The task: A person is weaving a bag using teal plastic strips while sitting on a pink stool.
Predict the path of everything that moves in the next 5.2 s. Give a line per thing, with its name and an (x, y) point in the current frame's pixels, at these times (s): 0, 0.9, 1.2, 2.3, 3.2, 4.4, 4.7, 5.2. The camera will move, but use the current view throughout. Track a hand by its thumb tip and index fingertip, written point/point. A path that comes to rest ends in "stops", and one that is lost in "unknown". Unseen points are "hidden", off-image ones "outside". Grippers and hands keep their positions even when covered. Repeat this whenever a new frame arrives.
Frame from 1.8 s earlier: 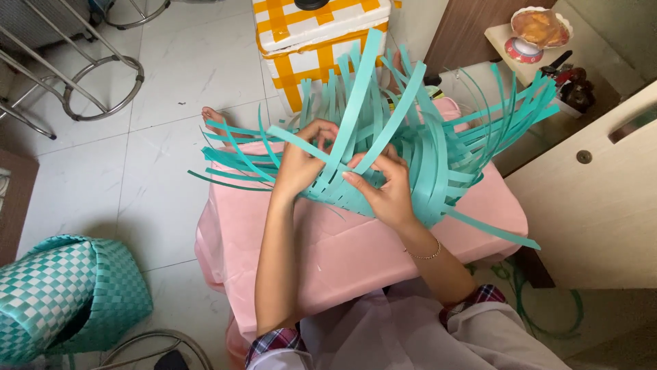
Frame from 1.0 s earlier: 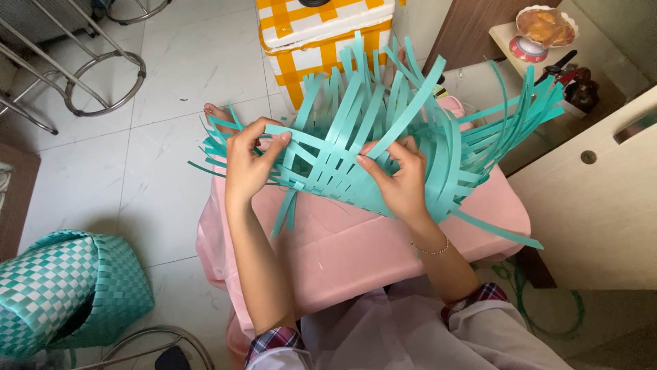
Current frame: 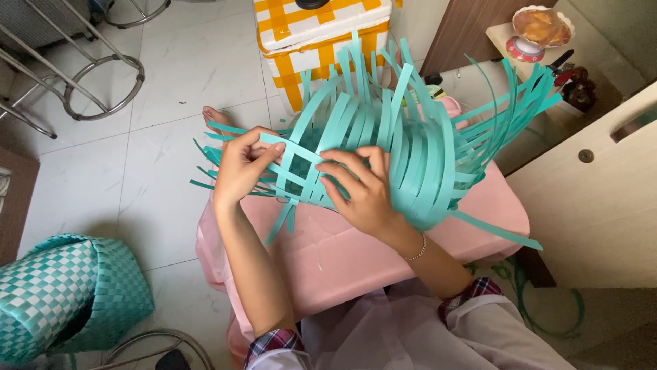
unfinished teal woven bag: (376, 159) (376, 158) (378, 156) (374, 155) (381, 150) stops
left hand: (278, 150)/(280, 148) (270, 168)/(244, 114) (259, 177)/(247, 142) (293, 139)/(287, 129) (303, 152)/(307, 143) (303, 132)/(302, 134) (316, 139)/(316, 134) (316, 151)/(315, 142)
right hand: (323, 173)/(316, 170) (302, 161)/(293, 156) (307, 158)/(298, 152) (306, 174)/(312, 159) (340, 136)/(345, 134) (345, 127)/(339, 102) (345, 128)/(336, 109) (371, 106)/(358, 95)

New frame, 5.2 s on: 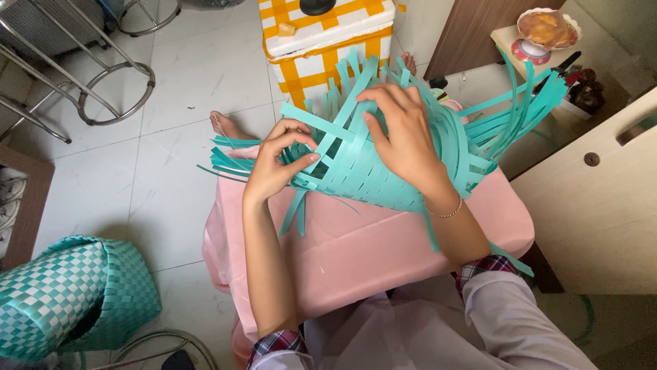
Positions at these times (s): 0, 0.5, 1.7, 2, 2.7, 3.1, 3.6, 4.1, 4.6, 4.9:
unfinished teal woven bag: (384, 152) (383, 153) (392, 150) stops
left hand: (318, 155)/(317, 146) (313, 154)/(312, 144) (320, 148)/(311, 133) (318, 145)/(305, 122) (320, 148)/(302, 115) (312, 142)/(303, 116) (317, 160)/(321, 136) (317, 151)/(314, 140) (312, 159)/(308, 159) (317, 142)/(315, 138)
right hand: (371, 111)/(359, 100) (332, 157)/(333, 109) (362, 132)/(369, 84) (321, 152)/(325, 140) (331, 154)/(324, 138) (324, 165)/(313, 146) (326, 155)/(324, 148) (336, 133)/(335, 130) (336, 143)/(331, 137) (356, 119)/(350, 121)

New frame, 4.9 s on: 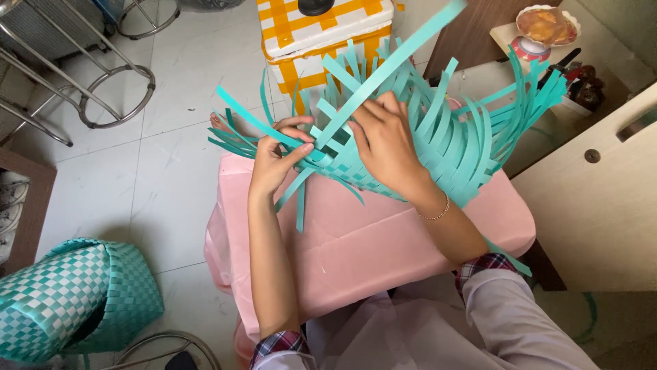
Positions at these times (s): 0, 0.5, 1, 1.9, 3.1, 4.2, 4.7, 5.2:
unfinished teal woven bag: (392, 147) (391, 146) (391, 147) (388, 149) (383, 152) (372, 158) stops
left hand: (315, 144)/(313, 140) (326, 137)/(318, 120) (322, 128)/(321, 121) (323, 140)/(315, 134) (271, 123)/(246, 102) (273, 162)/(272, 146) (264, 173)/(260, 170) (279, 190)/(284, 175)
right hand: (353, 121)/(347, 123) (351, 133)/(346, 125) (352, 133)/(345, 130) (394, 86)/(400, 59) (373, 122)/(369, 92) (410, 129)/(401, 95) (404, 101)/(408, 53) (411, 93)/(415, 54)

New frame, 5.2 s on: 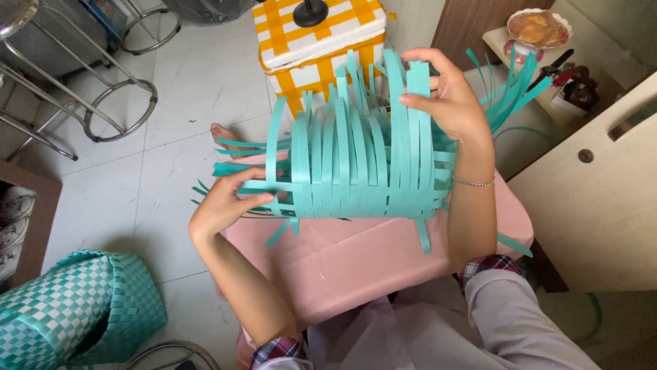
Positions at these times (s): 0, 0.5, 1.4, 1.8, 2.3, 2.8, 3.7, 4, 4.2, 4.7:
left hand: (274, 195)/(278, 181) (312, 152)/(290, 142) (312, 153)/(265, 111) (313, 145)/(273, 108) (298, 165)/(271, 121) (326, 153)/(319, 129) (297, 172)/(304, 173) (330, 190)/(327, 164) (332, 178)/(320, 159) (283, 153)/(269, 159)
right hand: (400, 98)/(402, 60) (396, 101)/(394, 75) (370, 133)/(375, 100) (387, 121)/(400, 85) (332, 170)/(319, 113) (327, 136)/(346, 97) (353, 113)/(378, 76) (327, 144)/(340, 105) (331, 148)/(334, 104) (397, 121)/(404, 143)

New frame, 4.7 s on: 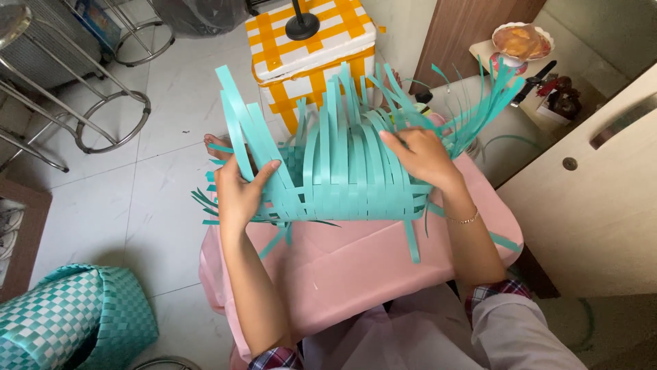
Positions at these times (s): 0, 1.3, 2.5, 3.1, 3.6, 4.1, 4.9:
unfinished teal woven bag: (351, 170) (332, 189) (359, 163) (364, 154) (368, 150) stops
left hand: (274, 165)/(260, 171) (344, 182)/(315, 174) (370, 192)/(369, 170) (368, 191)/(359, 195) (366, 183)/(370, 171) (338, 176)/(346, 165) (331, 160)/(321, 144)
right hand: (384, 133)/(392, 154) (331, 195)/(336, 139) (380, 94)/(384, 79) (383, 85)/(390, 73) (399, 76)/(405, 63) (403, 76)/(398, 60) (404, 81)/(403, 64)

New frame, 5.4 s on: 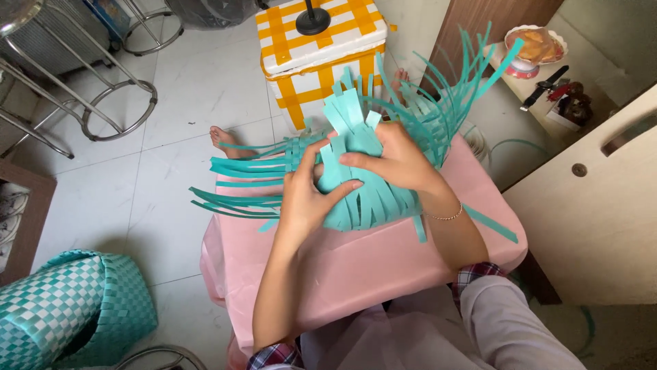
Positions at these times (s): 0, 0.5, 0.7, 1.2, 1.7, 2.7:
unfinished teal woven bag: (361, 170) (338, 165) (342, 168) (348, 170) (352, 175) (338, 183)
left hand: (356, 186)/(330, 144) (285, 149)/(250, 129) (288, 151)/(247, 124) (302, 148)/(300, 135) (409, 191)/(408, 160) (395, 186)/(386, 201)
right hand: (345, 146)/(352, 134) (399, 167)/(393, 141) (391, 188)/(390, 172) (390, 211)/(400, 210) (390, 218)/(395, 217) (383, 228)/(382, 224)

